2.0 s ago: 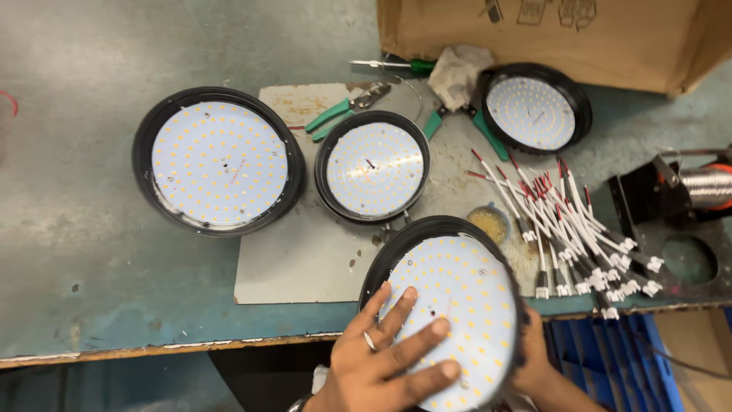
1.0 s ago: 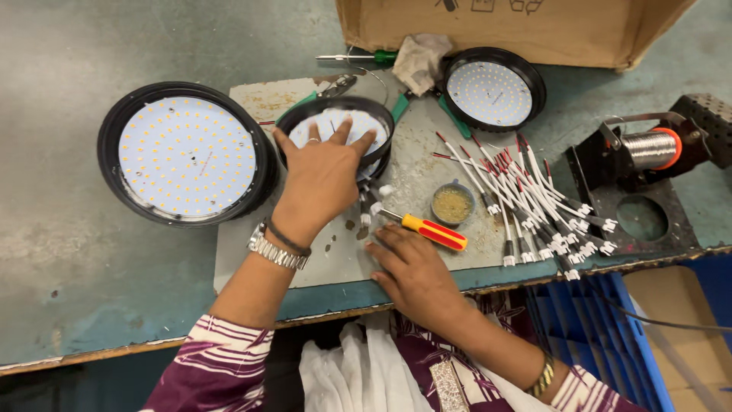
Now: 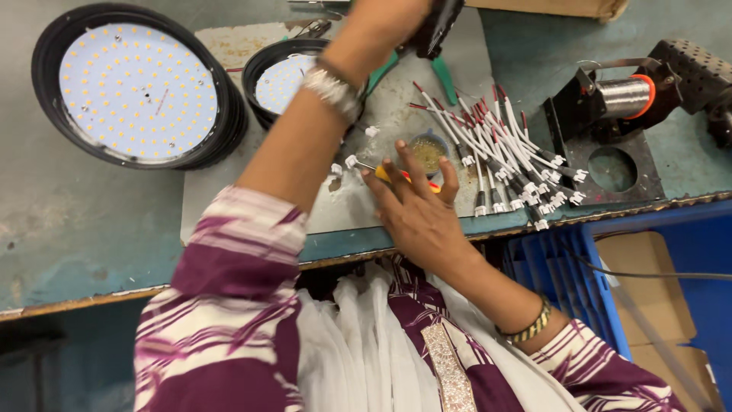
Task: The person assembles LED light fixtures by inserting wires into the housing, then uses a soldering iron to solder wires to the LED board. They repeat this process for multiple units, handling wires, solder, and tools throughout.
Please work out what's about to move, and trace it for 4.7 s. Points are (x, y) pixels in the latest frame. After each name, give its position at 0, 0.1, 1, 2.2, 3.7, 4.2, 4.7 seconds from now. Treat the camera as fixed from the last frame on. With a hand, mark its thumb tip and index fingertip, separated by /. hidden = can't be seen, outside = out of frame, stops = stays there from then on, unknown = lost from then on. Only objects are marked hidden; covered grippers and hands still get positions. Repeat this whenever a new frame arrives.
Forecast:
round black LED light fixture: (435, 23) (418, 51) (277, 290) (326, 227) hidden hidden (298, 203)
yellow and red screwdriver: (400, 179) (379, 184) (373, 306) (426, 274) hidden hidden (441, 137)
right hand: (382, 210)/(369, 175) (391, 208)/(373, 179) (406, 332)/(381, 294) (450, 303)/(405, 260) unknown

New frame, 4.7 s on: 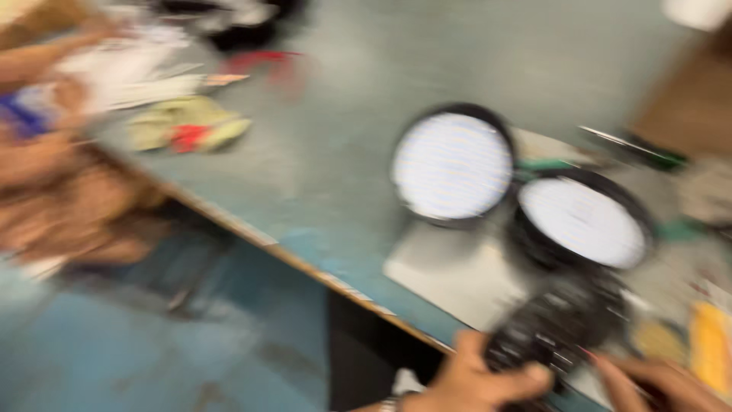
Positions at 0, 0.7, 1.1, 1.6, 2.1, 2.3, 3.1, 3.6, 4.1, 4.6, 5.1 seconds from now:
round black LED light fixture: (555, 330) (549, 343) (555, 347) (625, 330) (623, 318) (633, 317) outside outside (657, 306) (587, 367) (565, 362)
short white cable with connector: hidden (604, 406) (592, 395) (651, 373) (662, 369) (664, 363) hidden hidden hidden hidden hidden
left hand: (542, 371)/(548, 361) (512, 383)/(525, 375) (526, 386)/(534, 384) (600, 380)/(594, 381) (616, 369)/(605, 362) (625, 375)/(629, 343) outside outside (601, 356)/(676, 347) (487, 403)/(575, 400) outside/(567, 401)
right hand: (604, 368)/(609, 362) (573, 389)/(572, 385) (571, 380)/(584, 380) (636, 370)/(644, 362) (666, 375)/(669, 369) (675, 374)/(676, 368) outside/(609, 381) outside/(589, 396) (605, 411)/(621, 389) outside outside

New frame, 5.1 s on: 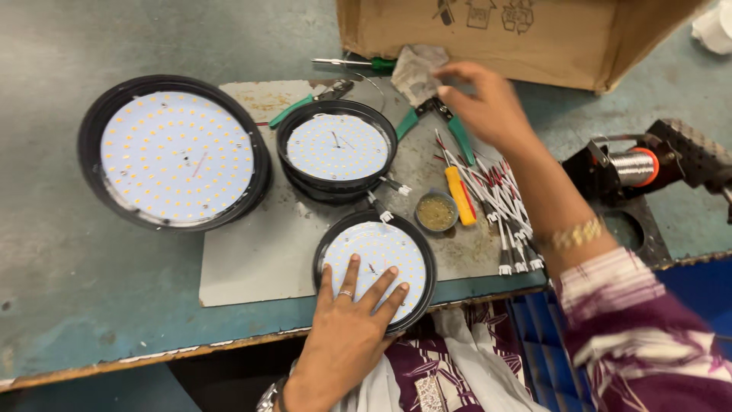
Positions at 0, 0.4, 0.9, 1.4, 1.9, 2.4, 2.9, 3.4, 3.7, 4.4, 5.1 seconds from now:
crumpled off-white rag: (417, 72) (430, 64) (360, 239) (355, 227) (362, 219) (471, 96) stops
left hand: (392, 336)/(402, 289) (390, 347)/(385, 306) (401, 322)/(382, 297) (372, 323)/(350, 287) (401, 317)/(367, 309) (361, 260)/(354, 255) (354, 269)/(351, 270) (354, 270)/(367, 269) (369, 287)/(383, 276) (369, 270)/(369, 266) (371, 265)/(366, 260)
right hand: (438, 91)/(435, 76) (444, 92)/(440, 74) (380, 263)/(376, 251) (371, 250)/(375, 237) (374, 203)/(384, 202) (481, 149)/(497, 99) (403, 300)/(403, 295) (403, 301)/(404, 294) (412, 294)/(413, 289) (381, 276)/(379, 268) (448, 231)/(451, 178)

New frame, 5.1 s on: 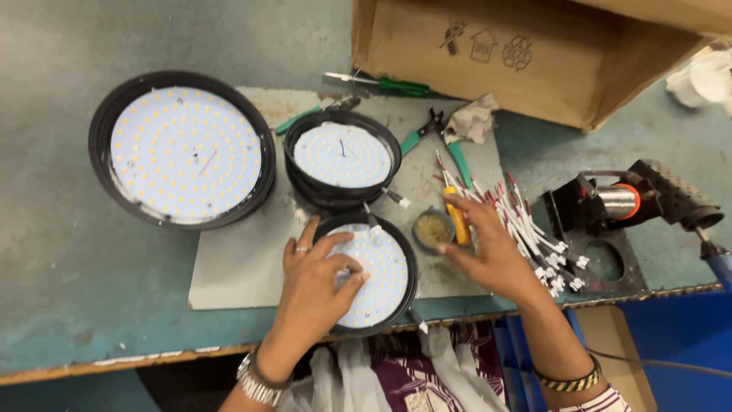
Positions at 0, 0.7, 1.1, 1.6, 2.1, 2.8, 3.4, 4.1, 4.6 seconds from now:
small round tin of flux: (433, 230) (461, 256) (385, 277) (380, 273) (432, 262) (457, 254) stops
blue-handled soldering iron: (717, 257) hidden hidden hidden hidden hidden hidden (718, 285) hidden
left hand: (363, 278)/(358, 273) (362, 286)/(360, 286) (363, 288)/(365, 285) (365, 287)/(365, 283) (362, 284)/(359, 286) (353, 288)/(348, 286) (352, 289)/(347, 287) (347, 309)/(345, 298) (368, 305)/(365, 301)
right hand: (441, 250)/(448, 198) (450, 281)/(499, 208) (395, 309)/(401, 231) (391, 305)/(396, 232) (437, 293)/(474, 224) (450, 279)/(486, 230) (580, 299)/(616, 280) (708, 293)/(731, 288) unknown

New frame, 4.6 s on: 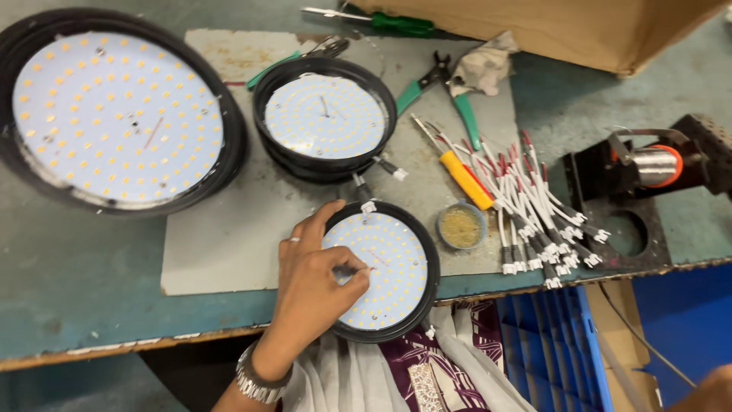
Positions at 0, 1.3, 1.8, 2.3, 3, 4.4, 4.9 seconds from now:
round black LED light fixture: (374, 272) (374, 272) (374, 272) (374, 272) (348, 274) (353, 262) (356, 269)
blue-handled soldering iron: hidden (528, 268) (545, 255) (552, 243) (418, 262) (423, 263) (417, 272)
left hand: (362, 279)/(359, 274) (376, 269)/(372, 266) (371, 267)/(371, 252) (365, 328)/(358, 317) (365, 226)/(367, 209) (363, 267)/(363, 248) (349, 262)/(344, 252)

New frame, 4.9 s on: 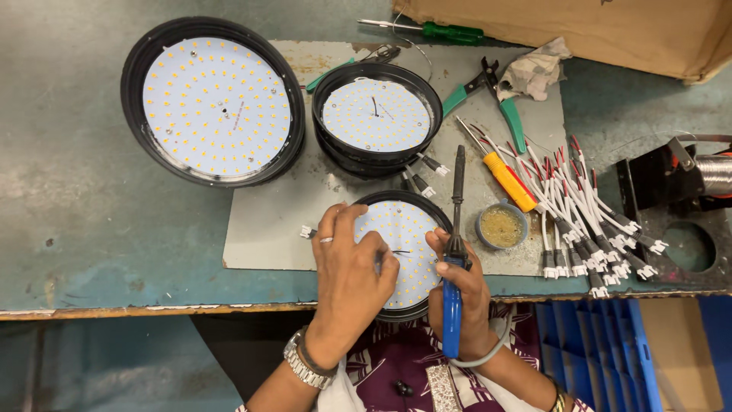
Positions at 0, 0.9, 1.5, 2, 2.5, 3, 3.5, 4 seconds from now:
small round tin of flux: (501, 227) (502, 228) (487, 264) (425, 257) (423, 259) (427, 259) (519, 244) (523, 249)
blue-handled soldering iron: (454, 272) (551, 248) (562, 269) (478, 251) (477, 254) (484, 258) (597, 258) (602, 289)
left hand: (388, 257)/(383, 248) (392, 268)/(384, 267) (394, 269)/(394, 265) (401, 264)/(398, 258) (403, 263)/(397, 257) (399, 261)/(396, 259) (394, 265)/(385, 266) (394, 266)/(385, 266)
right hand: (442, 280)/(440, 263) (484, 258)/(543, 230) (474, 289)/(537, 259) (434, 286)/(458, 249) (432, 289)/(455, 254) (436, 288)/(465, 252) (511, 271)/(585, 247) (604, 321)/(629, 278)

